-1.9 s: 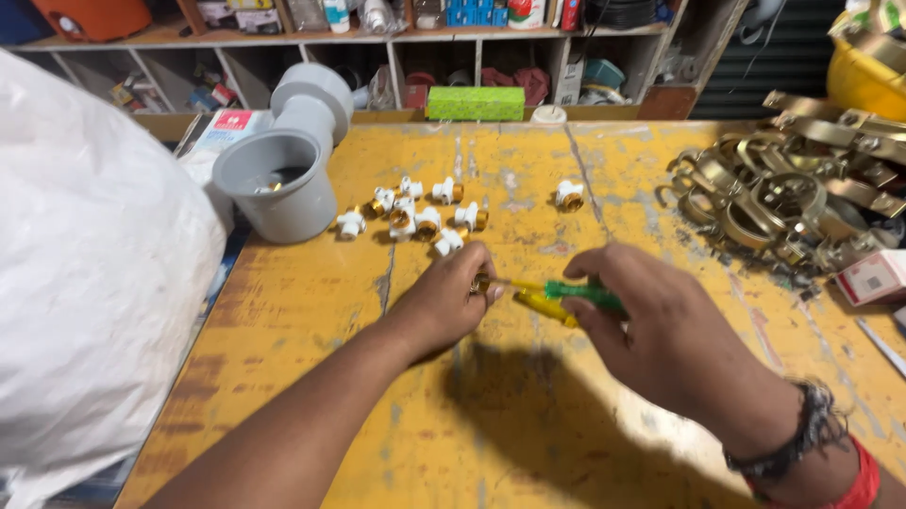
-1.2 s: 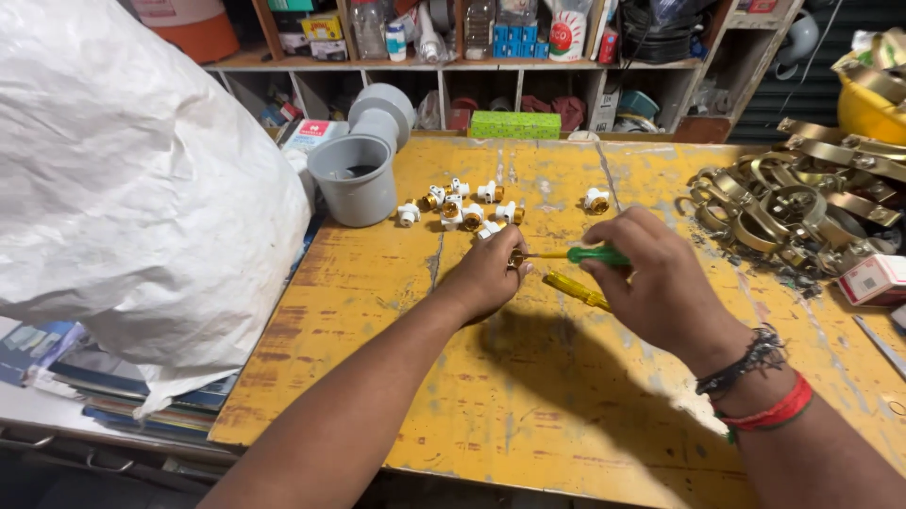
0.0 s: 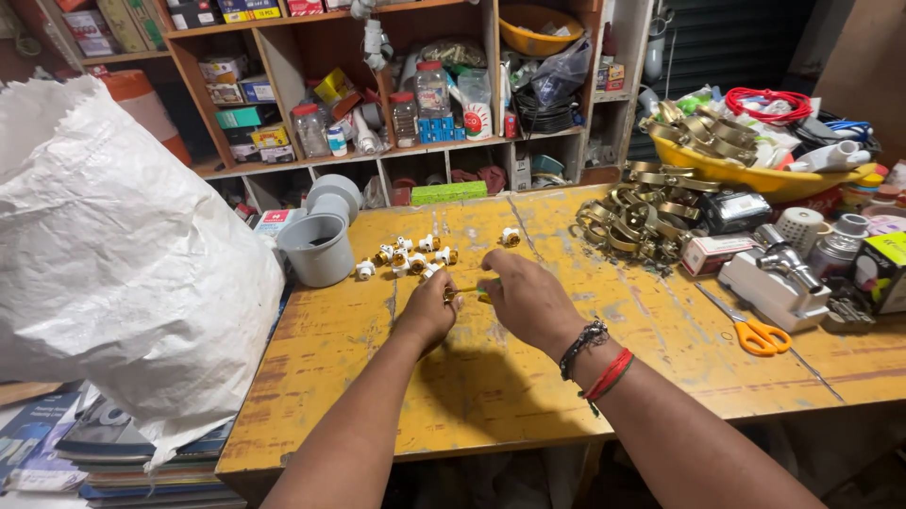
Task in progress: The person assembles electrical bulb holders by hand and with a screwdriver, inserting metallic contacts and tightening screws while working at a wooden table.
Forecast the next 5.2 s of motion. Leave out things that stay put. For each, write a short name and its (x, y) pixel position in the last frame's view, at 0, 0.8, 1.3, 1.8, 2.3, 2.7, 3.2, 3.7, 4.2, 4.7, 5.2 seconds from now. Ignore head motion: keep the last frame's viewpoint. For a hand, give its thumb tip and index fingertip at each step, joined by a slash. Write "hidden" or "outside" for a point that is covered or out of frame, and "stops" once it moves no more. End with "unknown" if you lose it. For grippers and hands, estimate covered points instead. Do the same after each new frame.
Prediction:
green-handled screwdriver: (480, 287) (484, 295) (482, 287) (471, 268) (474, 252) (473, 259) (474, 265) (472, 266) (470, 270) (466, 274) (472, 278)
white plastic bulb holder body: (444, 294) (449, 293) (444, 293) (439, 289) (433, 276) (430, 275) (432, 273) (433, 272) (435, 274) stops
brass bulb holder collar: (449, 296) (452, 296) (449, 296) (445, 292) (437, 279) (432, 279) (432, 278) (432, 277) (435, 279) (438, 278) (443, 281)
left hand: (461, 299)/(450, 290) (461, 299)/(450, 289) (461, 299)/(449, 287) (460, 302)/(446, 284) (450, 286)/(437, 272) (447, 281)/(433, 272) (450, 279)/(440, 272) stops
right hand: (484, 286)/(487, 268) (490, 294)/(500, 283) (481, 290)/(487, 274) (472, 271)/(478, 249) (479, 258)/(482, 240) (484, 269)/(485, 253) (486, 276)/(486, 262) (485, 279)/(483, 264) (480, 281)/(484, 271) (485, 302)/(482, 290) (478, 298)/(479, 274)

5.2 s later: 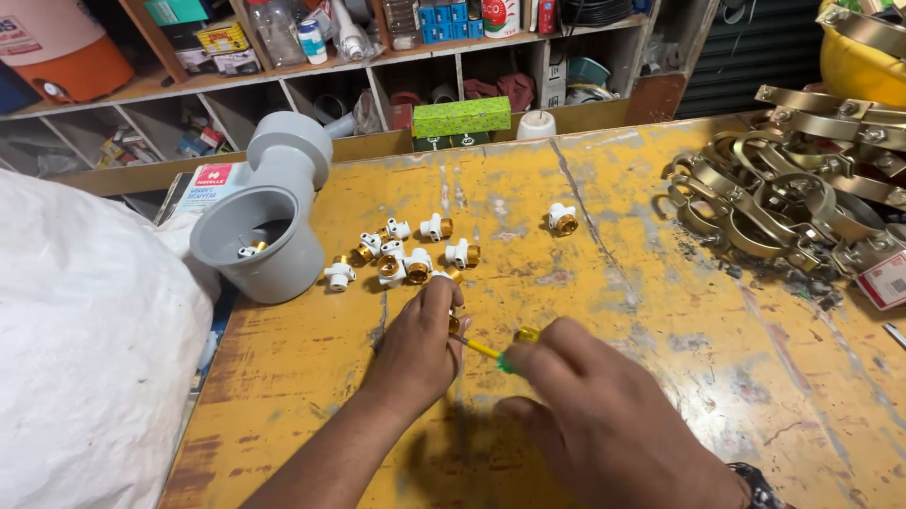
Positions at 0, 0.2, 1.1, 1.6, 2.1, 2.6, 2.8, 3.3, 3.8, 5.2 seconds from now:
green-handled screwdriver: (505, 362) (487, 370) (457, 400) (462, 393) (466, 399) (489, 394) (490, 390) (511, 375) (561, 298) (512, 285)
white plastic bulb holder body: (452, 317) (450, 318) (448, 319) (447, 317) (444, 314) (436, 315) (432, 311) (433, 312) (449, 317) (473, 335)
brass bulb holder collar: (454, 325) (452, 325) (451, 326) (450, 326) (446, 321) (437, 325) (434, 322) (437, 322) (465, 314) (497, 333)
left hand: (461, 320)/(449, 303) (462, 319)/(449, 303) (451, 323)/(442, 303) (452, 325)/(443, 304) (461, 319)/(442, 298) (462, 332)/(444, 293) (465, 331)/(441, 292) (469, 339)/(443, 294) (467, 338)/(460, 303) (486, 353)/(475, 323)
right hand: (517, 401)/(519, 356) (528, 396)/(514, 368) (505, 398)/(507, 363) (504, 396)/(511, 357) (501, 401)/(510, 358) (506, 406)/(509, 365) (516, 393)/(512, 365) (537, 369)/(541, 352) (592, 303)/(600, 284) (504, 344)/(494, 318)

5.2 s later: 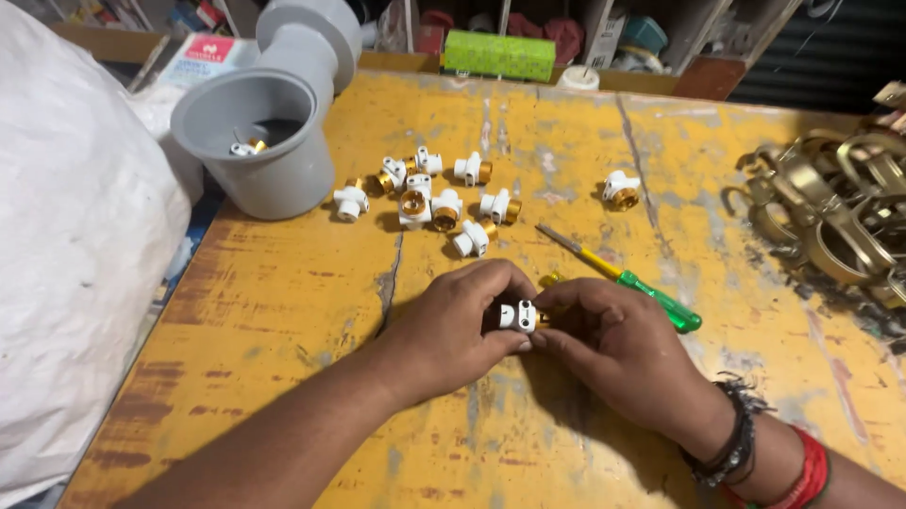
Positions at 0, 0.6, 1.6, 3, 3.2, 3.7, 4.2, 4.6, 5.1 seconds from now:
white plastic bulb holder body: (518, 317) (507, 312) (504, 308) (508, 320) (514, 323) (517, 330) (500, 290) (530, 358) (542, 399)
brass bulb holder collar: (542, 318) (550, 321) (554, 325) (565, 321) (558, 318) (556, 315) (576, 328) (599, 339) (627, 353)
left hand: (531, 340)/(523, 303) (519, 336)/(509, 302) (503, 333)/(517, 298) (510, 342)/(518, 300) (517, 346)/(543, 285) (518, 351)/(549, 302) (513, 307)/(515, 277) (530, 387)/(545, 348) (550, 452)/(549, 391)
right hand: (548, 333)/(541, 301) (557, 338)/(548, 312) (574, 349)/(546, 319) (572, 346)/(571, 309) (572, 340)/(570, 296) (575, 334)/(579, 281) (596, 342)/(586, 303) (632, 379)/(613, 334) (673, 331)/(658, 311)

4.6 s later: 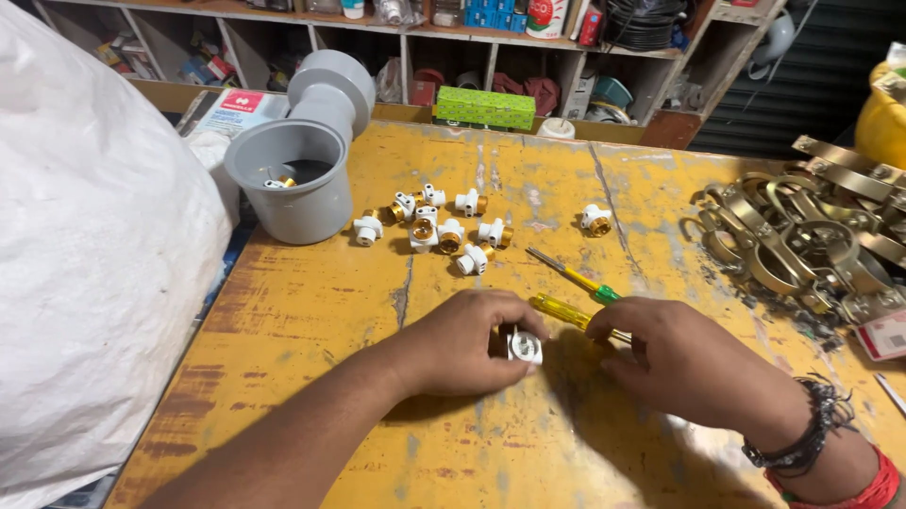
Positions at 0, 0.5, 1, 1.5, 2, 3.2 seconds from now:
yellow-handled screwdriver: (583, 322) (583, 322) (641, 327) (607, 350) (613, 371) (636, 414)
white plastic bulb holder body: (524, 346) (535, 380) (524, 389) (520, 387) (523, 384) (524, 395)
brass bulb holder collar: (578, 334) (600, 346) stops
left hand: (524, 369)/(536, 338) (543, 422)/(540, 375) (516, 425)/(518, 376) (519, 442)/(499, 379) (516, 432)/(518, 380) (529, 441)/(505, 386)
right hand: (607, 363)/(591, 328) (640, 325)/(627, 310) (594, 342)/(599, 341) (564, 367)/(572, 370) (563, 385)/(566, 383) (582, 415)/(581, 410)

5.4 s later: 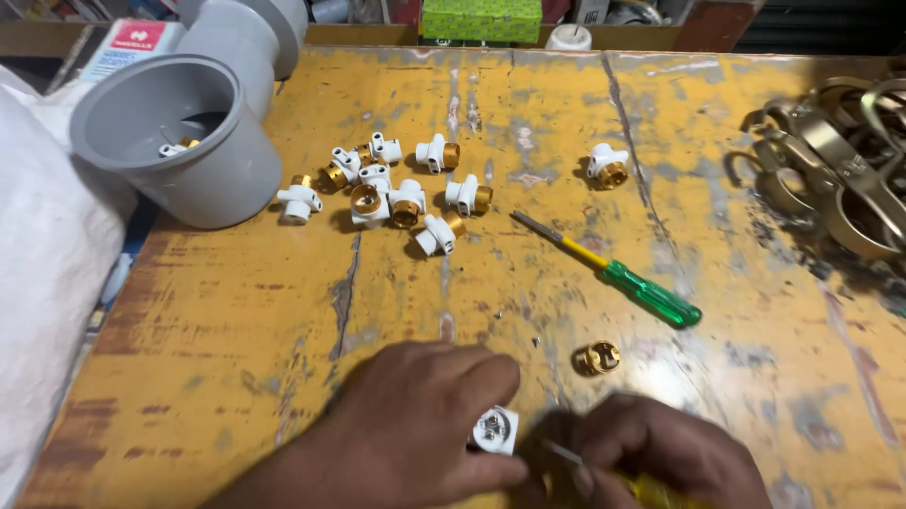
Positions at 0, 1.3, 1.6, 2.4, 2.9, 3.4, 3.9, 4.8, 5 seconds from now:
yellow-handled screwdriver: (644, 489) (675, 401) (654, 410) (641, 428) (635, 464) (627, 454) (625, 450) (623, 457) (620, 464)
left hand: (510, 485)/(489, 408) outside/(492, 422) outside/(495, 413) (506, 478)/(479, 403) (500, 470)/(477, 407) (510, 497)/(476, 413) (509, 494)/(474, 414) (505, 485)/(476, 413) (496, 474)/(478, 412)
right hand: (583, 473)/(600, 473) (601, 389)/(611, 394) (577, 398)/(584, 401) (571, 417)/(572, 403) (558, 451)/(557, 448) (559, 446)/(552, 442) (558, 443)/(550, 438) (551, 449)/(546, 445) (551, 461)/(550, 457)

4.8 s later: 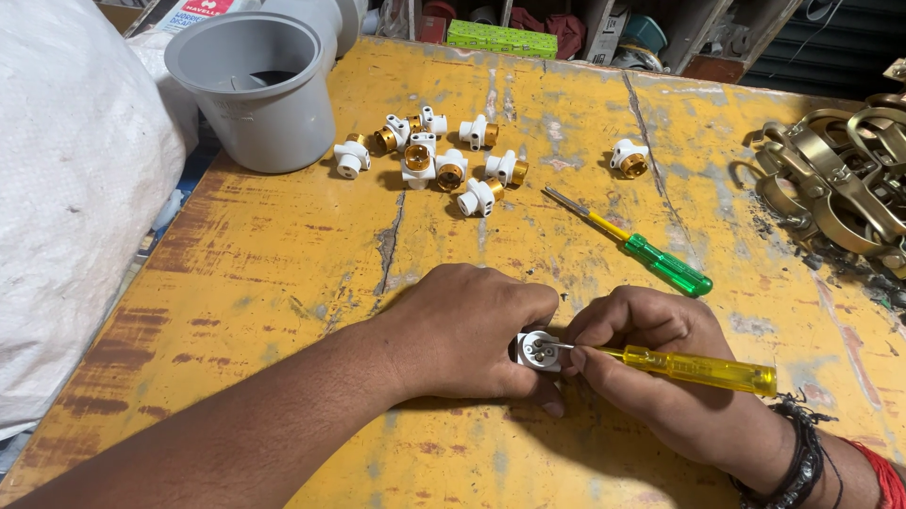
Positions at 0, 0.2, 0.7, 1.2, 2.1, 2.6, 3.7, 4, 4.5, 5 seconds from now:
yellow-handled screwdriver: (657, 362) (655, 366) (680, 348) (661, 346) (642, 310) (642, 321) (641, 320) (649, 309) (651, 314) (650, 317)
white plastic bulb holder body: (538, 351) (537, 352) (544, 330) (525, 294) (523, 296) (523, 300) (523, 305) (528, 294) stops
left hand: (546, 395)/(518, 335) (537, 387)/(521, 335) (546, 363)/(527, 319) (540, 325)/(504, 283) (551, 324)/(506, 293) (564, 330)/(507, 289) (525, 315)/(512, 280) (520, 315)/(510, 286) (537, 320)/(508, 293) (541, 326)/(509, 292)
right hand: (591, 359)/(585, 358) (591, 368)/(589, 367) (606, 341)/(610, 344) (592, 347)/(595, 347) (578, 306)/(585, 314) (575, 313)/(585, 314) (571, 315)/(581, 319) (580, 300)/(583, 292) (583, 310)/(588, 306) (583, 312)/(586, 308)

